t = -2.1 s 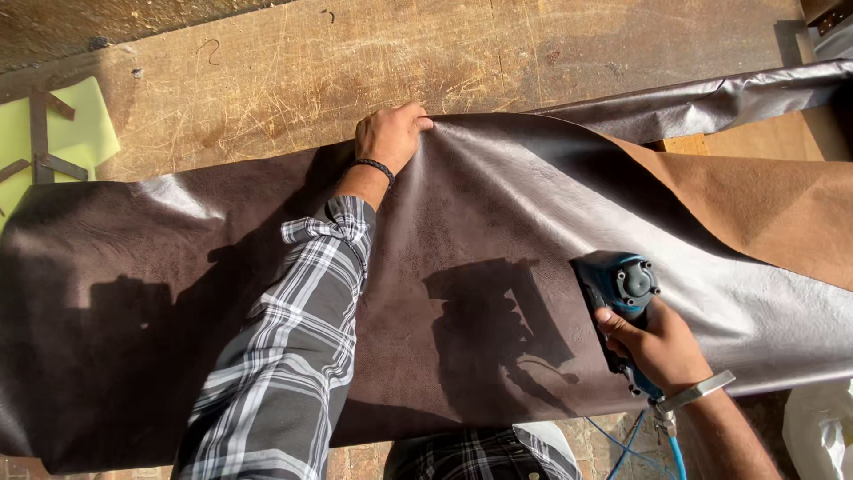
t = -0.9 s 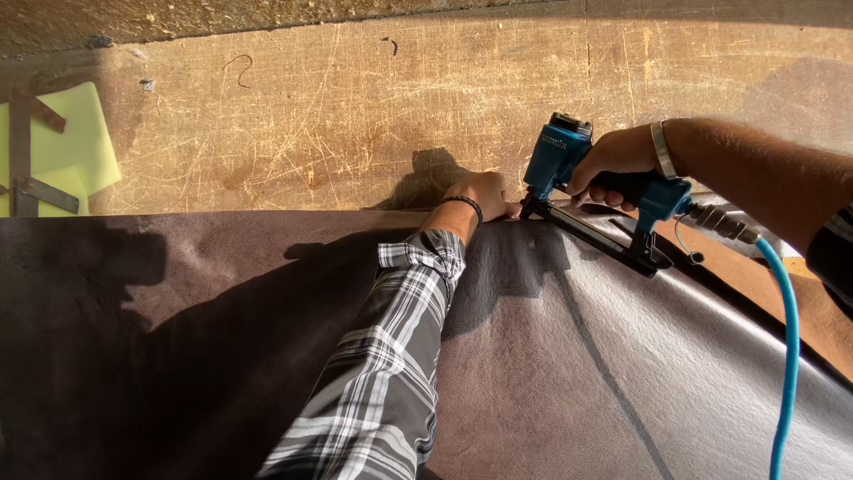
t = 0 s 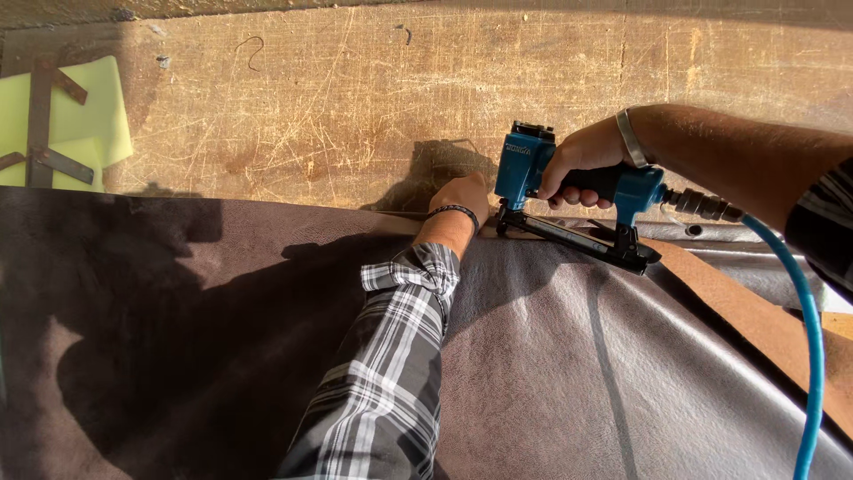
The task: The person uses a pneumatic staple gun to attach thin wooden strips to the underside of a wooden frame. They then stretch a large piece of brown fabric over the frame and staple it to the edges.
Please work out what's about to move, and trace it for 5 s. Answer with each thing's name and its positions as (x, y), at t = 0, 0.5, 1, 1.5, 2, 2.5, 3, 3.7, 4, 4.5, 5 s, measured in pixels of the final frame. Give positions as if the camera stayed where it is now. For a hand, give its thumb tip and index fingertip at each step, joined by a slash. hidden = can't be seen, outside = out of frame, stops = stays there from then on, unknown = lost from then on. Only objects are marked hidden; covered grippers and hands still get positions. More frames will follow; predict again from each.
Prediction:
blue pneumatic staple gun: (576, 187) (538, 179) (665, 460) (593, 459) (422, 403) (287, 319) (250, 259) (221, 189) (206, 185) (296, 302) outside
large brown leather-like fabric sheet: (460, 353) (443, 352) (462, 342) (467, 316) (354, 352) (286, 353) (302, 356) (300, 345) (317, 345) (352, 361) (440, 341)
left hand: (481, 194)/(478, 187) (453, 203)/(440, 203) (470, 234)/(452, 185) (426, 386)/(425, 339) (173, 242)/(138, 190) (148, 203)/(148, 201) (178, 209)/(172, 206) (192, 222)/(182, 197) (201, 215)/(197, 200) (201, 211)/(192, 204) (320, 286)/(314, 250)
right hand: (543, 197)/(558, 207) (520, 202)/(536, 211) (621, 462)/outside outside (393, 428)/(428, 435) (266, 346)/(291, 361) (234, 272)/(264, 273) (202, 196)/(215, 201) (187, 191)/(202, 202) (273, 315)/(296, 329) outside

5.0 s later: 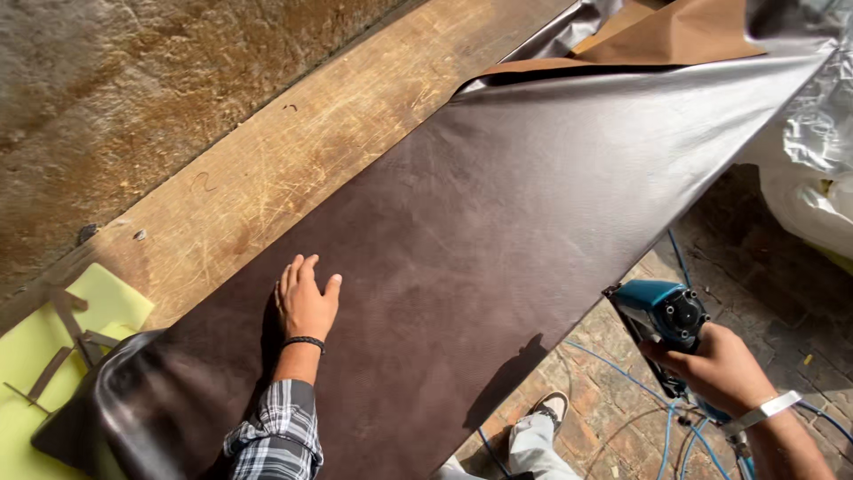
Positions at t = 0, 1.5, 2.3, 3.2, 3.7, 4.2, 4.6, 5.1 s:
blue pneumatic staple gun: (662, 327) outside outside outside outside outside outside outside
large brown leather-like fabric sheet: (446, 253) (589, 164) (680, 120) (659, 125) (643, 136) (647, 133) (648, 137) (617, 192)
left hand: (336, 281)/(313, 260) (662, 69)/(651, 63) outside outside/(656, 6) (665, 7)/(660, 8) (666, 9)/(656, 15) outside/(653, 10) (759, 69)/(721, 54)
right hand: (646, 347)/(669, 354) outside outside outside outside outside outside outside

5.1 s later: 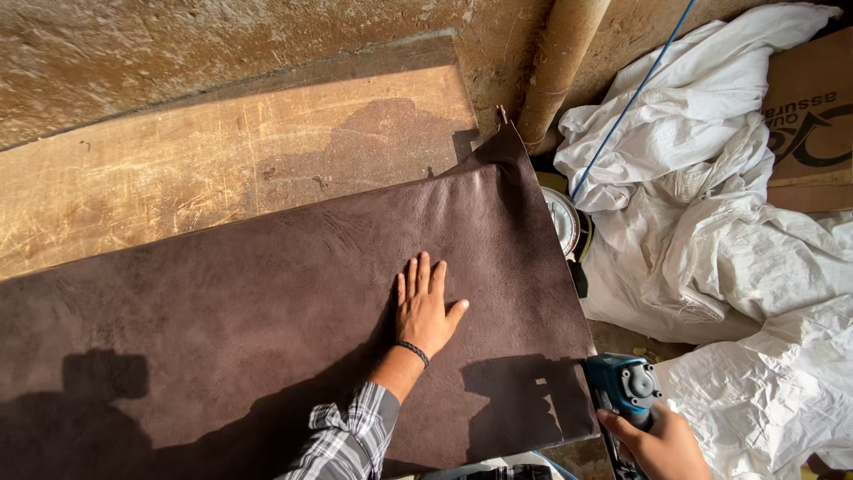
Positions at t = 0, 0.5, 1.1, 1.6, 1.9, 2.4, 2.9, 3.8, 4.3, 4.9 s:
blue pneumatic staple gun: (622, 397) outside outside (691, 477) (705, 384) (737, 285) (734, 257) (537, 183) (397, 188) (401, 165)
large brown leather-like fabric sheet: (287, 333) (287, 333) (287, 333) (287, 333) (287, 333) (287, 333) (287, 333) (287, 333) (287, 333) (339, 389)
left hand: (462, 302)/(440, 263) (530, 442)/(518, 388) (514, 444)/(518, 385) (548, 427)/(521, 368) (555, 367)/(522, 319) (545, 332)/(529, 288) (554, 416)/(543, 374) (527, 345)/(510, 316) (527, 341)/(493, 335) (489, 250)/(470, 247)
right hand: (606, 418)/(624, 429) (645, 477)/outside outside (627, 433)/(645, 438) (641, 370)/(651, 370) (658, 303)/(672, 301) (660, 279)/(673, 276) (533, 195)/(521, 183) (408, 198)/(369, 188) (455, 208)/(436, 198)

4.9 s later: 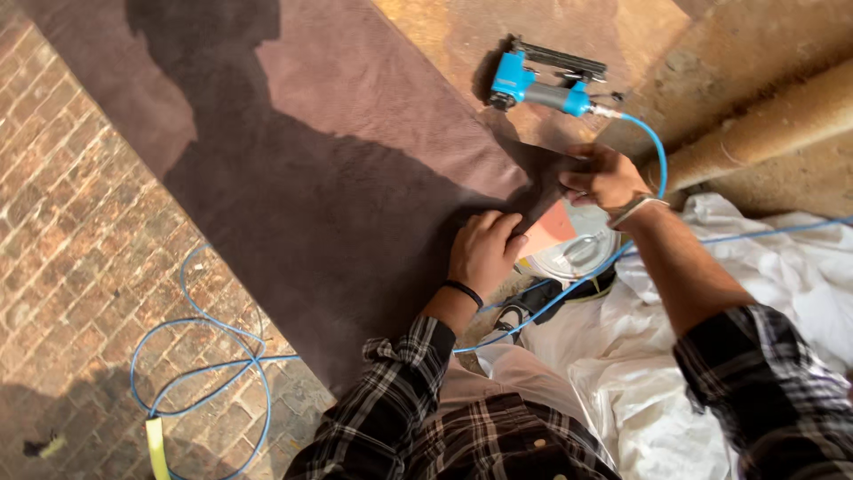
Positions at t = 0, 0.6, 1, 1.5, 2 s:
large brown leather-like fabric sheet: (313, 167) (305, 80) (335, 122) (365, 129) (365, 123)
left hand: (524, 236)/(515, 214) (533, 173)/(556, 179) (524, 173)/(543, 192) (542, 185)/(543, 196) (528, 194)/(544, 188)
right hand: (561, 174)/(564, 149) (512, 225)/(543, 236) (500, 226)/(523, 228) (485, 205)/(516, 221) (509, 202)/(510, 219)

